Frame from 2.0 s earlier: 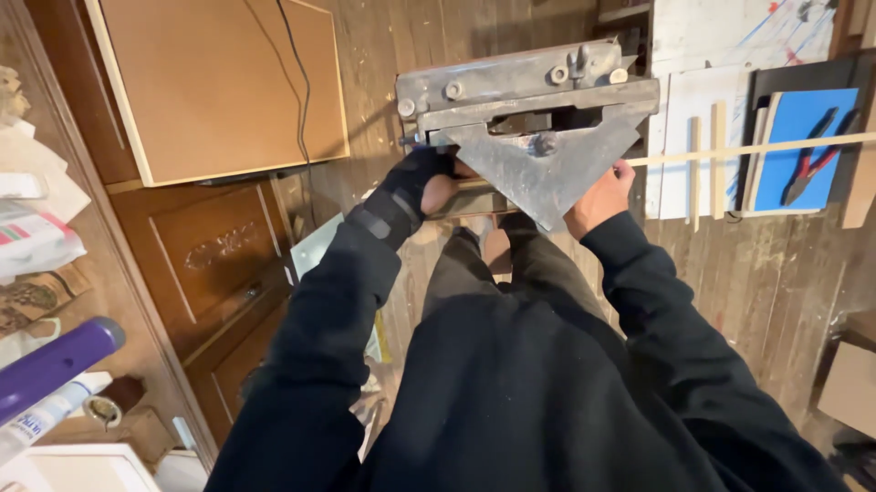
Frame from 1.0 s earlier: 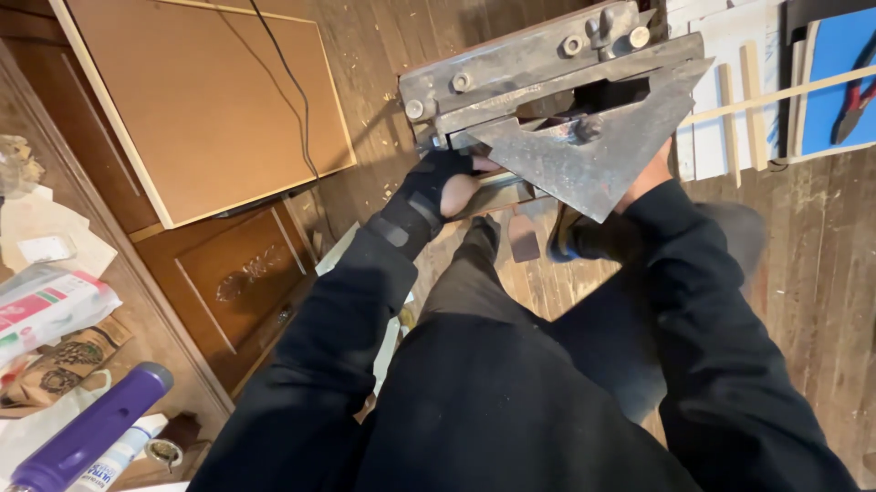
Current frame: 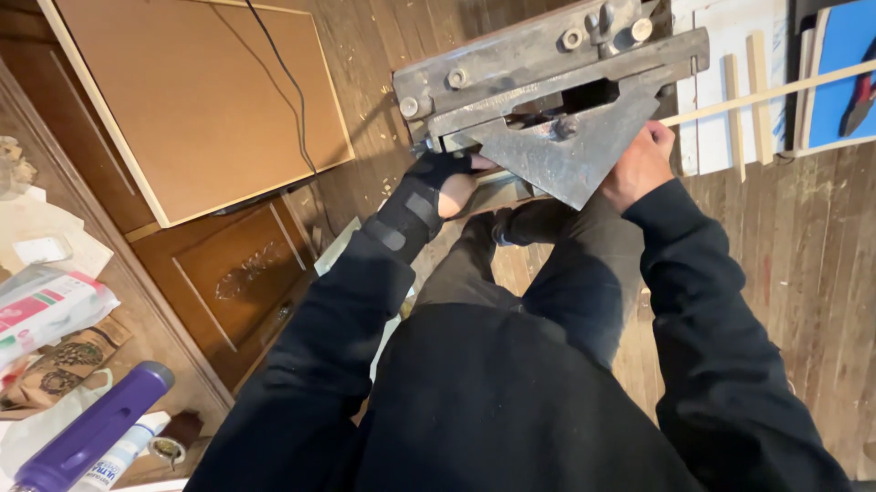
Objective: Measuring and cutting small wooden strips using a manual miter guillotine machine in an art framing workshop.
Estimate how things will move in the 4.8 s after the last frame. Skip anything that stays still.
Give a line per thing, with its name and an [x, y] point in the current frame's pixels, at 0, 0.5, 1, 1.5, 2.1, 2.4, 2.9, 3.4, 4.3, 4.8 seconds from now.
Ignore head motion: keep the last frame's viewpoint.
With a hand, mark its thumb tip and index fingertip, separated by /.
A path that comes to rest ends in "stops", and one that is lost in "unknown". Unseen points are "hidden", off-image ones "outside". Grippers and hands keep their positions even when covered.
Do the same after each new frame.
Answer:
long wooden strip: [766, 93] [769, 95] [769, 94] [768, 95] [777, 94] [786, 95] [786, 94] [784, 93] [759, 104] [765, 104]

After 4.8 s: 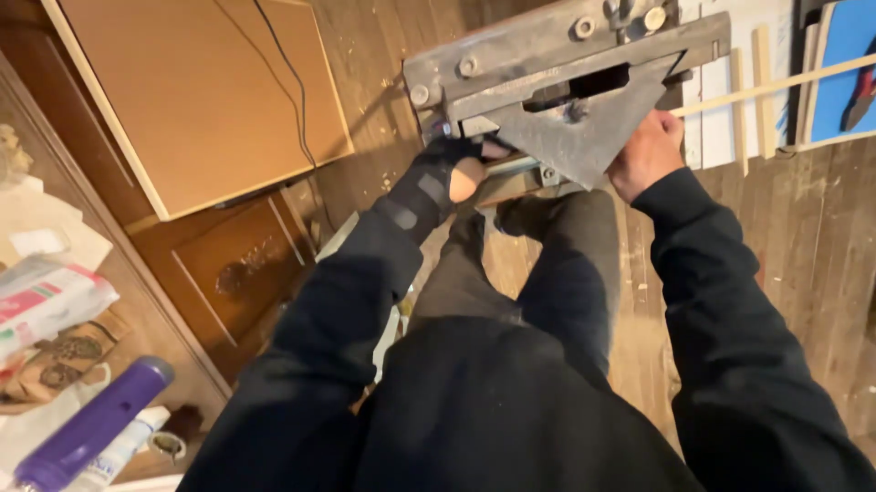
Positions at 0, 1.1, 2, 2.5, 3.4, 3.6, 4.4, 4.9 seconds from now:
long wooden strip: [772, 86] [779, 81] [786, 81] [794, 82] [783, 79] [778, 101] [780, 107] outside
pair of short wooden strips: hidden hidden hidden hidden hidden hidden [373, 206] [396, 193]
purple pen: hidden hidden hidden hidden hidden hidden [427, 153] [450, 148]
left hand: [484, 168]/[511, 160] [430, 189]/[451, 183] [429, 192]/[448, 186] [444, 185]/[464, 178] [484, 159]/[506, 151] [480, 173]/[501, 161] [461, 184]/[477, 166] [487, 167]/[501, 143]
right hand: [605, 164]/[595, 134] [609, 153]/[602, 120] [610, 155]/[603, 122] [611, 158]/[603, 130] [610, 158]/[601, 129] [606, 154]/[602, 131] [602, 156]/[595, 126] [618, 141]/[612, 124]

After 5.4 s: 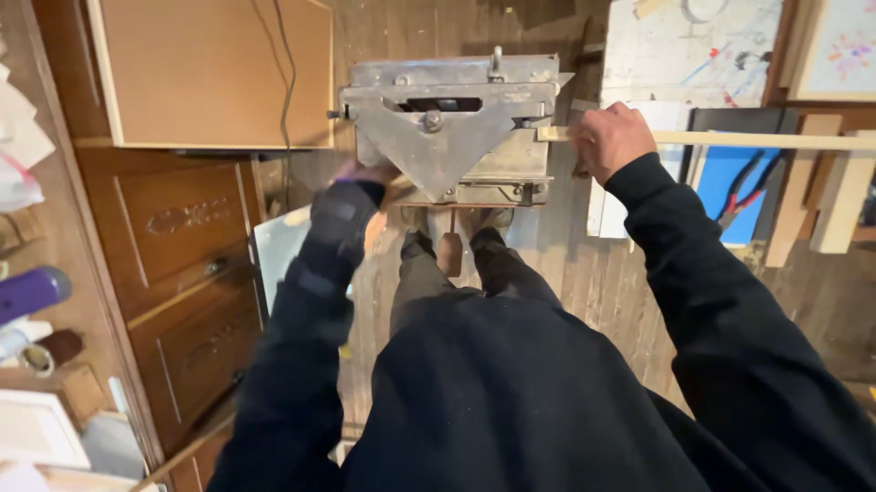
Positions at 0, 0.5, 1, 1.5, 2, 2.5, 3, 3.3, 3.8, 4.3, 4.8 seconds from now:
long wooden strip: [725, 139] [704, 130] [725, 98] stops
pair of short wooden strips: [390, 189] [439, 279] [422, 299] [418, 325] [425, 335] [434, 325] [437, 314] [441, 312] [522, 326] [692, 153] [696, 151]
pair of mitered wooden strips: [645, 182] [645, 182] [645, 182] [645, 182] [645, 182] [645, 182] [645, 182] [645, 182] [645, 182] [645, 182] [663, 156]
small wood offcut: hidden hidden hidden hidden hidden hidden [478, 329] [483, 343] [462, 205] [530, 250] [554, 246]
purple pen: [345, 182] [372, 210] [401, 239] [401, 251] [404, 253] hidden hidden hidden hidden hidden [511, 254]
left hand: [398, 201]/[389, 193] [460, 232]/[473, 221] [457, 238]/[466, 216] [456, 252]/[468, 236] [460, 248]/[471, 231] [467, 234]/[480, 215] [460, 224]/[471, 195] [461, 225]/[473, 196] [472, 218]/[479, 202] [537, 261]/[541, 254] [563, 254]/[567, 249]
right hand: [579, 146]/[577, 137] [576, 146]/[582, 139] [469, 305]/[465, 306] [460, 314]/[461, 314] [464, 316]/[464, 318] [468, 304]/[467, 304] [489, 317]/[469, 317] [486, 352]/[471, 331] [534, 327]/[524, 326] [653, 190]/[676, 194] [642, 186]/[676, 181]

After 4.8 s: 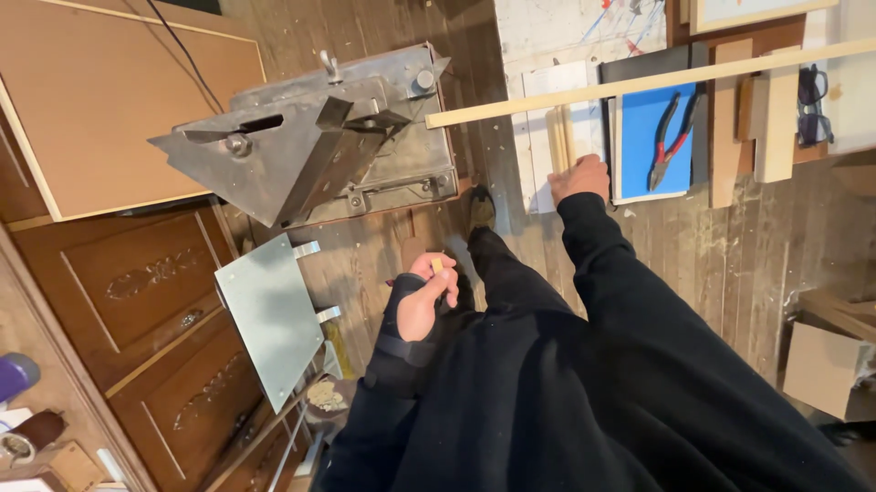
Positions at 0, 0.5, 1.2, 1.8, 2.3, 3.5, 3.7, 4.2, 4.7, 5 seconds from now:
pair of short wooden strips: [563, 139] [573, 136] outside outside outside outside outside outside outside hidden
pair of mitered wooden strips: [560, 142] [573, 139] [765, 330] outside outside outside outside outside hidden hidden
purple pen: [393, 282] [392, 270] hidden hidden hidden outside outside outside outside outside
left hand: [445, 271]/[451, 265] [444, 270]/[451, 265] [576, 271]/[582, 280] [763, 292]/[763, 307] outside outside outside outside outside outside
right hand: [550, 175]/[582, 163] [559, 170]/[592, 162] [684, 342]/[683, 331] outside outside outside outside outside outside outside

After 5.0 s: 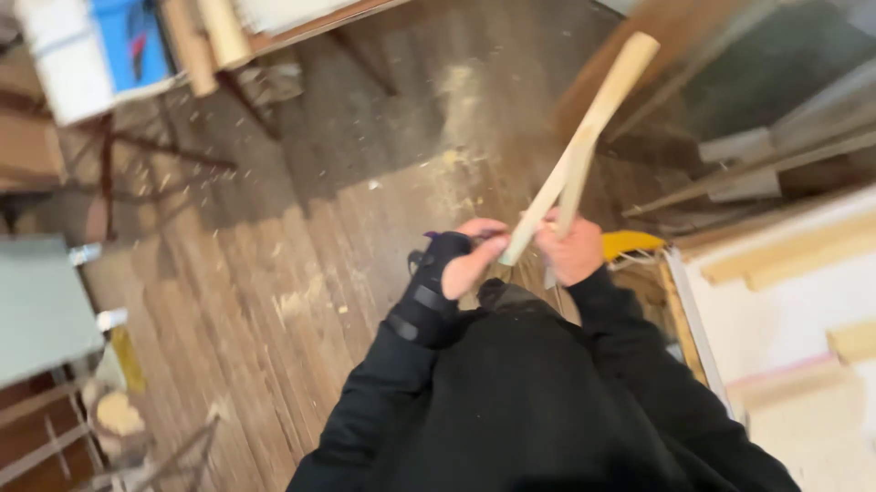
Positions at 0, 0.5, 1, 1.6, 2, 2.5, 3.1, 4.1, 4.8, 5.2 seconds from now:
thin mitered wooden strip: [580, 148] [201, 310] outside outside outside outside outside outside outside outside
thin mitered wooden strip: [572, 198] [349, 242] [118, 296] outside outside outside outside outside outside outside
purple pen: [452, 236] [299, 358] [160, 352] [23, 346] outside outside outside outside outside outside
left hand: [497, 239]/[499, 230] [337, 343]/[348, 337] [211, 389]/[224, 374] outside outside outside outside outside outside outside
right hand: [542, 226]/[537, 215] [322, 272]/[322, 265] [114, 323]/[115, 324] [2, 355]/[4, 346] outside outside outside outside outside outside

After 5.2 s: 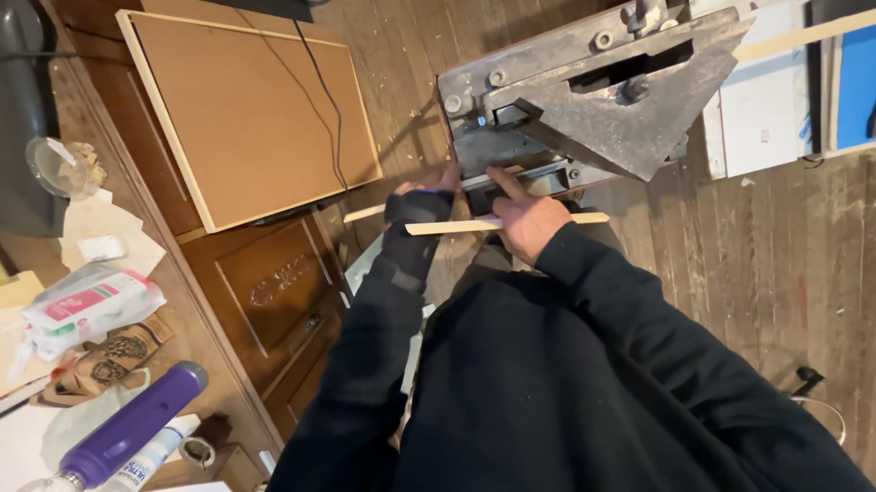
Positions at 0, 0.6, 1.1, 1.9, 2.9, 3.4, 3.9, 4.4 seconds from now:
thin mitered wooden strip: [431, 193] [443, 198] [449, 184] [463, 180] [462, 180] [462, 181] [465, 179] [469, 180]
thin mitered wooden strip: [506, 223] [525, 248] [492, 201] [491, 197] [496, 195] [498, 197] [502, 197] [507, 197]
purple pen: [431, 193] [399, 224] [410, 198] [404, 151] [403, 186] [406, 187] [408, 184] [415, 185]
left hand: [444, 195]/[453, 175] [418, 219]/[426, 201] [428, 203]/[446, 181] [445, 188]/[442, 186] [409, 205]/[435, 176] [414, 204]/[440, 177] [417, 202]/[440, 181] [425, 198]/[444, 179]
right hand: [501, 229]/[505, 221] [514, 250]/[501, 215] [494, 213]/[493, 166] [492, 208]/[494, 165] [499, 208]/[500, 163] [499, 209]/[504, 165] [504, 208]/[507, 164] [507, 211]/[509, 164]

